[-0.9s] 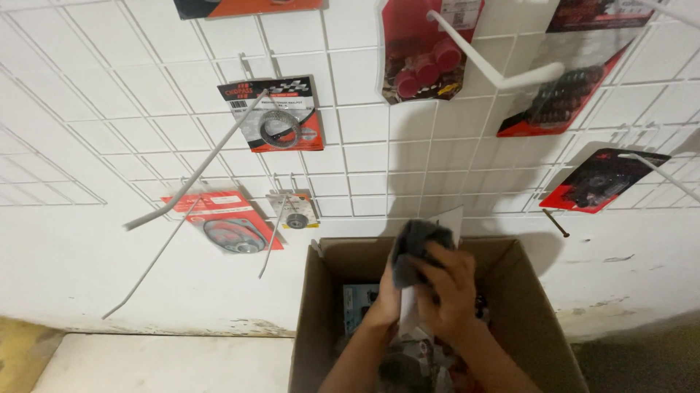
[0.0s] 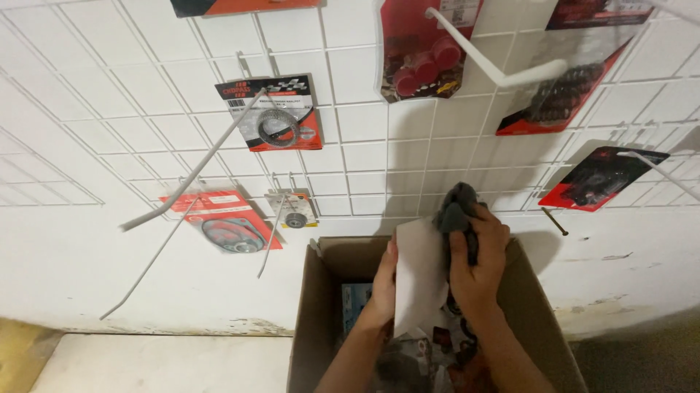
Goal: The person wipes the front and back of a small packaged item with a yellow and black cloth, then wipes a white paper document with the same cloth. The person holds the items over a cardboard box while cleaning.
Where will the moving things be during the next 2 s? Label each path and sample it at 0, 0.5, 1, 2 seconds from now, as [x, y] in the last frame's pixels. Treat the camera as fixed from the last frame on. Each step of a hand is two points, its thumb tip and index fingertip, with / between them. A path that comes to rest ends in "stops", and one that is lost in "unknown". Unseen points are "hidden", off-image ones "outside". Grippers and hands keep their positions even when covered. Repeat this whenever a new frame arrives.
dark grey cloth: [458, 218] [427, 239] [390, 274] [394, 285]
white-backed card package: [420, 273] [420, 267] [401, 239] [364, 239]
left hand: [390, 245]/[420, 229] [392, 253]/[409, 230] [370, 247]/[383, 221] [317, 256]/[355, 213]
right hand: [448, 244]/[458, 226] [422, 270]/[427, 252] [401, 296]/[402, 277] [397, 310]/[399, 295]

